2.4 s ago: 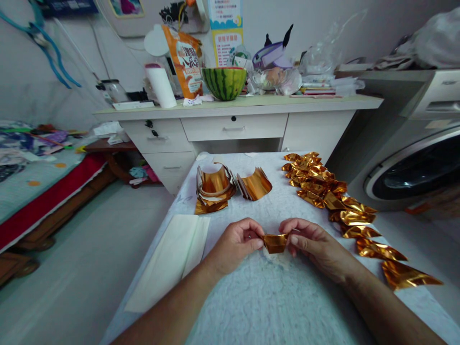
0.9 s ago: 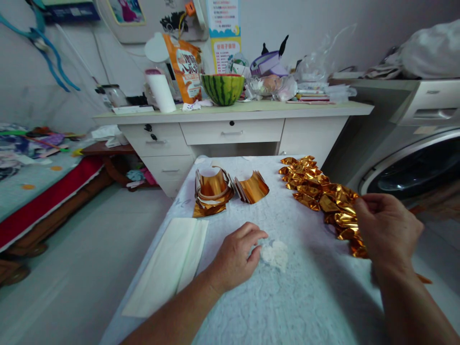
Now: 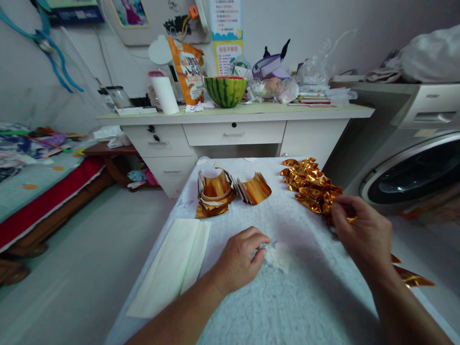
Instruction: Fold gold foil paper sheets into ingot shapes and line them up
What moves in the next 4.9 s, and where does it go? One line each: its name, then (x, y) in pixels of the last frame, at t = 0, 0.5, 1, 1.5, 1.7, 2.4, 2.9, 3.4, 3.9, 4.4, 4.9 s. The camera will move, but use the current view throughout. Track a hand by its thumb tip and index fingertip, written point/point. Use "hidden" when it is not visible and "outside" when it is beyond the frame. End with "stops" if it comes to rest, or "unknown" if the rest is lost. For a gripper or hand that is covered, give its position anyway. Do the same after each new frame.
gold foil paper sheet: (255, 189) (255, 189) (255, 188) (259, 190) (266, 201) (263, 218) (264, 228) (265, 226) (261, 222) (265, 242) (269, 251)
left hand: (261, 250)/(273, 246) (252, 236)/(259, 238) (251, 232)/(255, 234) (251, 233)/(255, 233) (249, 228)/(247, 220) (248, 235)/(254, 235) (254, 234)/(255, 238) (242, 236)/(247, 231) (237, 231)/(247, 222) (240, 240)/(257, 236) (252, 226)/(254, 235)
right hand: (334, 205)/(331, 201) (267, 219)/(264, 220) (255, 204)/(253, 206) (269, 210)/(266, 213) (276, 223)/(274, 227) (267, 240)/(265, 238) (278, 222)/(276, 219) (285, 214)/(282, 216) (291, 219)/(282, 218) (282, 236)/(274, 242) (277, 236)/(277, 244)

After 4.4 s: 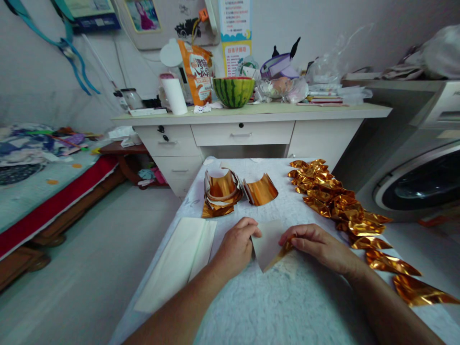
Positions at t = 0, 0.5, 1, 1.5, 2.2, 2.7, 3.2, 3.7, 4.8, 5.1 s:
gold foil paper sheet: (272, 245) (275, 256) (272, 254) (273, 255) (271, 255) (271, 255) (272, 256) (273, 257) stops
left hand: (246, 242)/(263, 239) (258, 228)/(260, 238) (261, 251)/(264, 243) (257, 248)/(261, 251) (255, 248)/(261, 246) (256, 247)/(266, 245) (257, 248)/(267, 246) (258, 249)/(265, 250) (257, 251)/(260, 251) (257, 251)/(262, 246)
right hand: (289, 241)/(281, 245) (284, 240)/(284, 248) (282, 237)/(279, 240) (288, 241)/(289, 236) (288, 248)/(281, 251) (288, 249)/(281, 254) (289, 252)/(282, 256) (292, 255)/(289, 257) (289, 247)/(289, 253) (289, 246)/(284, 242)

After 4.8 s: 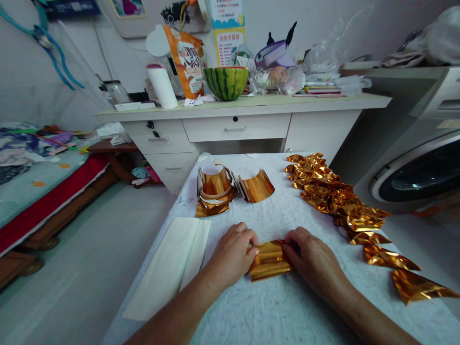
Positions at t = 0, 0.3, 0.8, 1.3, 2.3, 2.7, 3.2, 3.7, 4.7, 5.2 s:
gold foil paper sheet: (270, 260) (270, 259) (270, 260) (269, 261) (278, 252) (277, 251) (278, 252) (279, 253) (273, 252) (272, 255)
left hand: (253, 250)/(257, 249) (253, 250)/(258, 245) (253, 250)/(259, 246) (254, 251)/(260, 247) (263, 243)/(258, 248) (263, 244)/(258, 247) (263, 244)/(258, 247) (264, 244)/(262, 249) (254, 244)/(258, 240) (262, 246)/(266, 254)
right hand: (286, 245)/(286, 250) (286, 243)/(281, 239) (286, 244)/(280, 240) (287, 249)/(282, 249) (286, 238)/(288, 241) (288, 235)/(290, 240) (289, 235)/(291, 241) (289, 232)/(292, 240) (284, 235)/(282, 237) (282, 234)/(276, 242)

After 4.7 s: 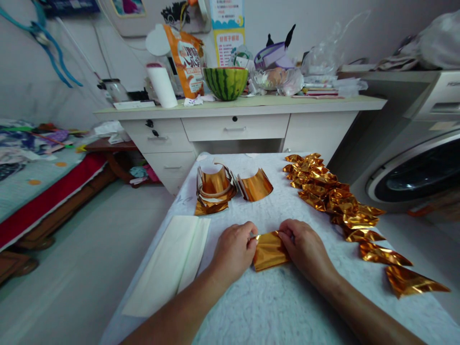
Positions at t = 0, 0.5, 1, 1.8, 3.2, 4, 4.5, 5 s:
left hand: (252, 241)/(257, 238) (261, 244)/(265, 251) (269, 267)/(266, 250) (268, 278)/(266, 250) (264, 261)/(265, 268) (259, 253)/(257, 261) stops
right hand: (282, 233)/(280, 235) (280, 232)/(274, 240) (274, 250)/(273, 241) (290, 254)/(285, 224) (288, 253)/(285, 261) (284, 244)/(289, 251) stops

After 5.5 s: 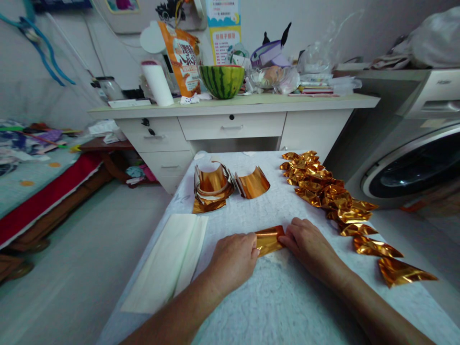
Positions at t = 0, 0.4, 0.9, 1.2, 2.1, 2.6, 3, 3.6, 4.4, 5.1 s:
left hand: (255, 249)/(254, 254) (253, 250)/(256, 251) (264, 259)/(276, 260) (265, 258)/(279, 259) (256, 256)/(254, 254) (256, 256)/(253, 253) (257, 256)/(253, 255) (259, 260)/(256, 252) (260, 253)/(260, 257) (258, 252)/(259, 233)
right hand: (280, 236)/(288, 244) (280, 237)/(289, 241) (296, 227)/(294, 228) (289, 235)/(288, 239) (267, 246)/(273, 247) (272, 245)/(274, 240) (291, 239)/(288, 227) (283, 250)/(279, 250) (285, 242)/(283, 242) (289, 242)/(287, 245)

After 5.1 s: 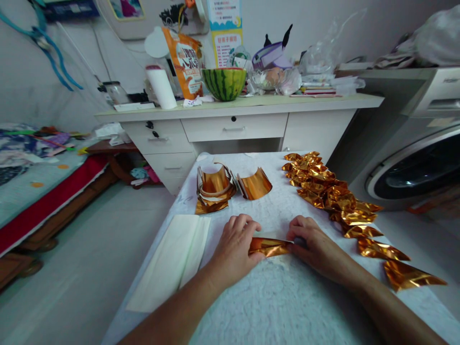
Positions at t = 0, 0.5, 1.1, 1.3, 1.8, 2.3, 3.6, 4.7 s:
gold foil paper sheet: (270, 246) (276, 237) (274, 244) (272, 245) (274, 237) (272, 233) (278, 235) (278, 246)
left hand: (261, 253)/(262, 234) (258, 237)/(256, 237) (258, 236)/(256, 227) (258, 236)/(256, 225) (248, 228)/(243, 212) (278, 252)/(283, 232) (260, 230)/(257, 225) (264, 250)/(275, 250)
right hand: (292, 243)/(290, 246) (289, 231)/(294, 239) (285, 233)/(290, 231) (284, 234)/(287, 229) (287, 229)/(296, 232) (282, 232)/(283, 238) (293, 224)/(295, 230) (292, 239)/(287, 238)

